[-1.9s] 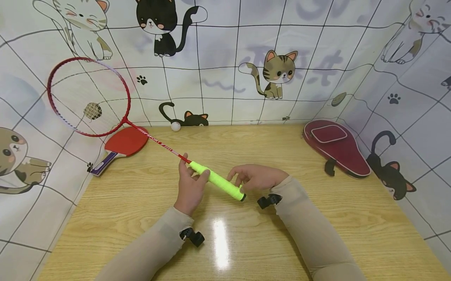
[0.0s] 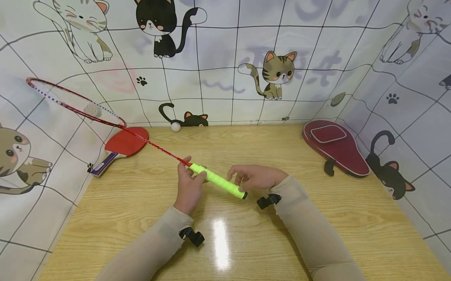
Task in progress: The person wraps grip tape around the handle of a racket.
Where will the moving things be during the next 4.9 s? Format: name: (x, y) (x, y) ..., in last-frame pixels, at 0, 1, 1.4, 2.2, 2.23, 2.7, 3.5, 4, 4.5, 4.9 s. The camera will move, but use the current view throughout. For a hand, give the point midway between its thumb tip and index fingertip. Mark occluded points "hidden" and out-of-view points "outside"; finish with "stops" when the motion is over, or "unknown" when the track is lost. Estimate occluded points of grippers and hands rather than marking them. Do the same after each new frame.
red badminton racket: (149, 142) (150, 142) (157, 144) (167, 146) (167, 146) (177, 149) (197, 156) (205, 160) (211, 159) (217, 162)
neon green grip tape: (218, 180) (220, 181) (225, 182) (235, 182) (236, 182) (247, 180) (270, 178) (279, 173) (282, 164) (285, 163)
left hand: (199, 164) (203, 166) (208, 167) (176, 148) (173, 147) (145, 141) (111, 145) (105, 153) (117, 159) (128, 164)
right hand: (236, 186) (235, 187) (237, 187) (249, 188) (250, 188) (262, 186) (284, 183) (294, 174) (300, 164) (304, 162)

